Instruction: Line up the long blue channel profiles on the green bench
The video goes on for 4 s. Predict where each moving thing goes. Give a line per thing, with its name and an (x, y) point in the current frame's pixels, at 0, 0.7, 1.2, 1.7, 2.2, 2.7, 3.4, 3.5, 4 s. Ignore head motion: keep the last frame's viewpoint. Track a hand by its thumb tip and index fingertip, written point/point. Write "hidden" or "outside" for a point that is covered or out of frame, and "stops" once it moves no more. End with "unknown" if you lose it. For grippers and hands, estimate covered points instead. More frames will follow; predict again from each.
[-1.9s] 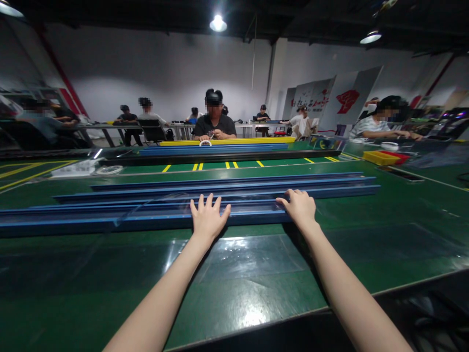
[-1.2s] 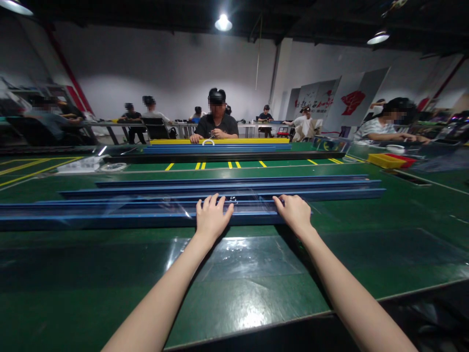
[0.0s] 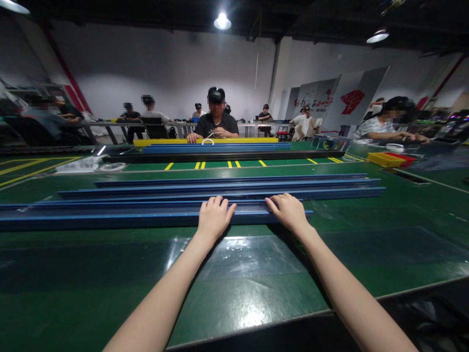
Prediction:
left hand: (235, 206)/(228, 207) (242, 211)/(237, 209) (243, 211)/(240, 205) (245, 213)/(238, 213) (242, 211)/(238, 208) (239, 208)/(231, 212) (248, 218)/(246, 210) (246, 214)/(241, 211) (244, 213)/(240, 207)
right hand: (268, 200)/(271, 205) (266, 198)/(267, 203) (266, 200)/(269, 206) (266, 199)/(267, 204) (264, 201)/(268, 207) (267, 199)/(269, 204) (261, 203)/(261, 206) (262, 202)/(262, 206) (265, 199)/(270, 207)

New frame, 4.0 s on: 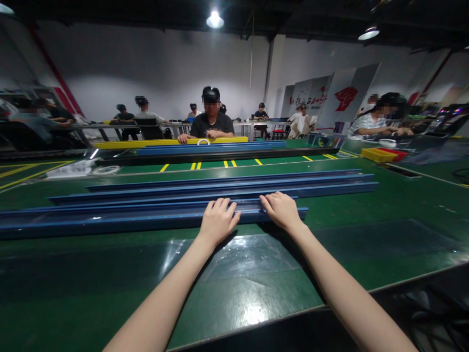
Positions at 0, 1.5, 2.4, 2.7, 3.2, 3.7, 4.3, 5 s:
long blue channel profile: (141, 217) (145, 218) (151, 221) stops
left hand: (240, 212)/(236, 206) (246, 216)/(240, 212) (281, 222)/(277, 213) (279, 222)/(278, 212) stops
right hand: (261, 198)/(266, 206) (284, 198)/(279, 198) (295, 200)/(292, 197) (300, 196)/(296, 200) (302, 200)/(299, 204) (304, 201)/(300, 204) stops

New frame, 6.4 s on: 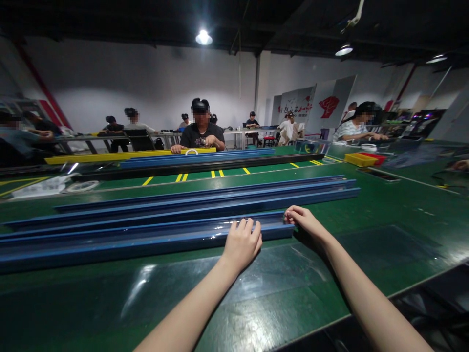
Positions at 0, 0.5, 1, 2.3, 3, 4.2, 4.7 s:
left hand: (260, 235)/(260, 224) (260, 235)/(258, 226) (260, 234)/(256, 229) (260, 234)/(256, 230) (260, 234)/(255, 231) (259, 233)/(252, 233) (259, 234)/(251, 232)
right hand: (288, 214)/(287, 217) (288, 215)/(286, 219) (285, 215)/(288, 219) (284, 219)/(287, 224) (284, 220)/(287, 226) (282, 221)/(286, 226) (280, 221)/(289, 227)

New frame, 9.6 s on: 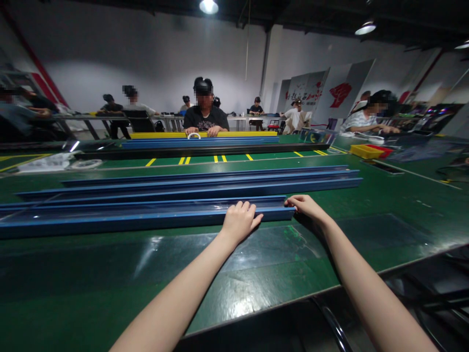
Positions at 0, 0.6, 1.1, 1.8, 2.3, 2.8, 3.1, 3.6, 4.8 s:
clear plastic strip: (190, 210) (190, 210) (183, 210) (171, 212) (172, 211) (177, 211) stops
left hand: (261, 216)/(252, 213) (262, 216)/(252, 211) (254, 217)/(245, 213) (228, 223)/(221, 215) (227, 222)/(223, 212) (229, 221)/(225, 214) stops
right hand: (287, 200)/(286, 207) (288, 201)/(286, 205) (294, 191)/(291, 199) (252, 196)/(254, 200) (257, 197)/(260, 206) (266, 196)/(265, 202) (267, 196)/(265, 201) (267, 196)/(265, 201) (252, 198)/(255, 198)

